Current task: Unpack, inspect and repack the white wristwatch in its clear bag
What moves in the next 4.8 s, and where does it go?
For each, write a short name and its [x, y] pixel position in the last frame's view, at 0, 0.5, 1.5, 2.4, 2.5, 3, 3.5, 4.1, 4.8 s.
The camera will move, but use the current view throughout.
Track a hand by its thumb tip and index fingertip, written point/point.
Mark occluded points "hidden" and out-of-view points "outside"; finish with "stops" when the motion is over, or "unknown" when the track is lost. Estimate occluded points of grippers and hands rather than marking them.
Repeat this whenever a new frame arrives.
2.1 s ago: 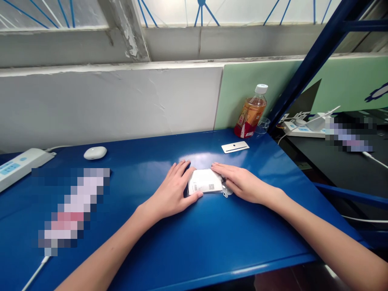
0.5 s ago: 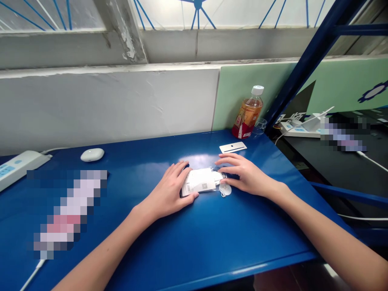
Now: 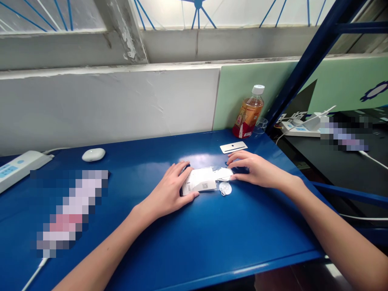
white wristwatch: [224, 174] [224, 175] [237, 161] [204, 151] [201, 151] [199, 158] stops
clear plastic bag with white card and round tag: [200, 180] [201, 180] [198, 180] [185, 172] stops
left hand: [197, 193]/[196, 171] [198, 192]/[196, 170] [195, 192]/[194, 173] [212, 166]/[220, 181] [208, 161]/[218, 177] [208, 169]/[218, 179] stops
right hand: [232, 178]/[228, 173] [223, 184]/[215, 174] [240, 157]/[240, 157] [199, 128]/[191, 138] [201, 124]/[186, 131] [197, 135]/[176, 143] [198, 134]/[174, 144] [197, 135]/[175, 145] [200, 132]/[176, 142]

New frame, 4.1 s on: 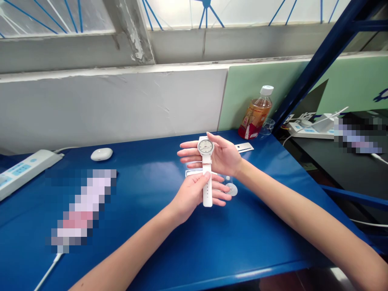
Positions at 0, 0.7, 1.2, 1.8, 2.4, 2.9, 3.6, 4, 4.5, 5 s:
right hand: [204, 136]/[183, 147] [207, 133]/[183, 144] [206, 133]/[183, 144] [207, 132]/[183, 143] [200, 140]/[181, 152] [205, 132]/[182, 157] [203, 131]/[202, 146] [196, 152]/[180, 151] [198, 157]/[184, 145] [198, 154]/[184, 147]

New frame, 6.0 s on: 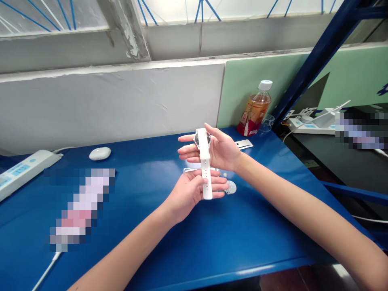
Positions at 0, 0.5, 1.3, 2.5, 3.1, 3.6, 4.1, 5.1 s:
white wristwatch: [204, 154] [207, 149] [203, 152] [204, 161] [205, 160] [207, 161] [197, 155] [228, 169]
clear plastic bag with white card and round tag: [192, 171] [192, 171] [192, 171] [192, 171] [192, 171] [192, 171] [192, 171] [204, 181]
left hand: [216, 176]/[221, 175] [202, 168]/[219, 173] [208, 166]/[211, 159] [213, 166]/[220, 176] [215, 166]/[220, 180] [215, 170]/[219, 181] [198, 166]/[196, 179] [202, 191]/[201, 170]
right hand: [202, 127]/[180, 141] [208, 120]/[198, 129] [197, 127]/[188, 150] [195, 153]/[181, 144] [197, 134]/[178, 145] [199, 127]/[176, 145] [227, 147]/[214, 149] [233, 166]/[229, 165]

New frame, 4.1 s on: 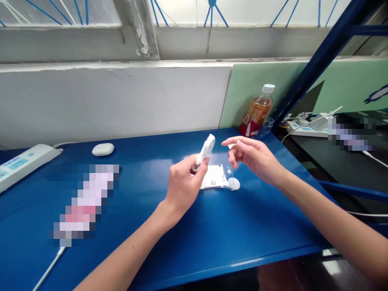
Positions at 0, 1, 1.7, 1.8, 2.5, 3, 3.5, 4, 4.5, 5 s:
white wristwatch: [206, 150] [233, 166] [227, 169] [226, 170] [226, 172] [225, 172] [224, 173] hidden hidden hidden
left hand: [207, 160]/[205, 173] [208, 186]/[206, 166] [204, 183]/[203, 165] [204, 183]/[203, 165] [205, 186]/[205, 169] [206, 186]/[206, 169] [206, 186]/[207, 169] [206, 185]/[208, 169] [206, 187]/[209, 172] [206, 188]/[209, 172]
right hand: [236, 142]/[223, 144] [238, 162]/[233, 162] [230, 170]/[229, 167] [230, 170]/[228, 167] [229, 178]/[225, 172] [230, 174]/[226, 171] [239, 174]/[229, 174] [235, 183]/[220, 158] [230, 184]/[217, 164] [235, 168]/[227, 164]

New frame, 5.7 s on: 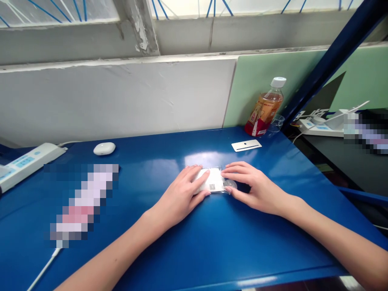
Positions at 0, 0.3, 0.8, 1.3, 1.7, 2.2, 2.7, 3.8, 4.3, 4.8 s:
white wristwatch: hidden hidden hidden hidden hidden hidden [224, 175] [220, 181] stops
clear plastic bag with white card and round tag: [212, 180] [212, 180] [211, 181] [211, 182] [211, 179] [220, 180] [222, 182] [221, 188] [219, 187] [218, 186]
left hand: [207, 192]/[211, 174] [207, 192]/[211, 174] [207, 191]/[211, 175] [210, 193]/[211, 174] [210, 190]/[212, 172] [210, 192]/[219, 175] [207, 184]/[209, 183] [150, 157]/[138, 159] [173, 160]/[170, 154] [210, 210]/[206, 166]
right hand: [228, 188]/[218, 179] [229, 189]/[218, 177] [228, 193]/[216, 179] [228, 186]/[217, 178] [237, 172]/[221, 165] [239, 174]/[232, 171] [235, 164]/[231, 165] [229, 183]/[221, 168] [227, 196]/[218, 167] [232, 203]/[221, 164]

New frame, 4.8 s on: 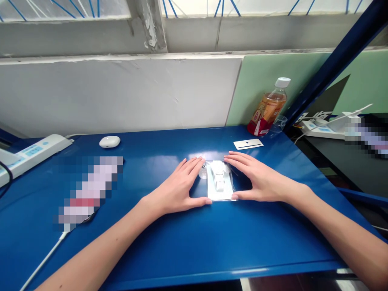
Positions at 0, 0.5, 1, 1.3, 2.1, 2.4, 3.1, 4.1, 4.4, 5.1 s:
clear plastic bag with white card and round tag: [219, 181] [215, 180] [215, 180] [215, 180] [212, 173] [212, 175] [212, 175] [217, 174] [217, 176] [216, 177]
left hand: [211, 203]/[209, 161] [207, 201]/[208, 161] [212, 205]/[206, 158] [212, 206]/[205, 161] [198, 178]/[195, 162] [201, 193]/[199, 162] [200, 193]/[197, 162] [200, 176]/[211, 170] [206, 184]/[210, 162] [208, 189]/[210, 168]
right hand: [232, 197]/[223, 159] [229, 197]/[220, 158] [230, 199]/[222, 158] [230, 199]/[222, 157] [233, 172]/[233, 172] [231, 184]/[223, 158] [230, 189]/[223, 160] [238, 172]/[229, 170] [234, 167]/[231, 166] [231, 182]/[222, 163]

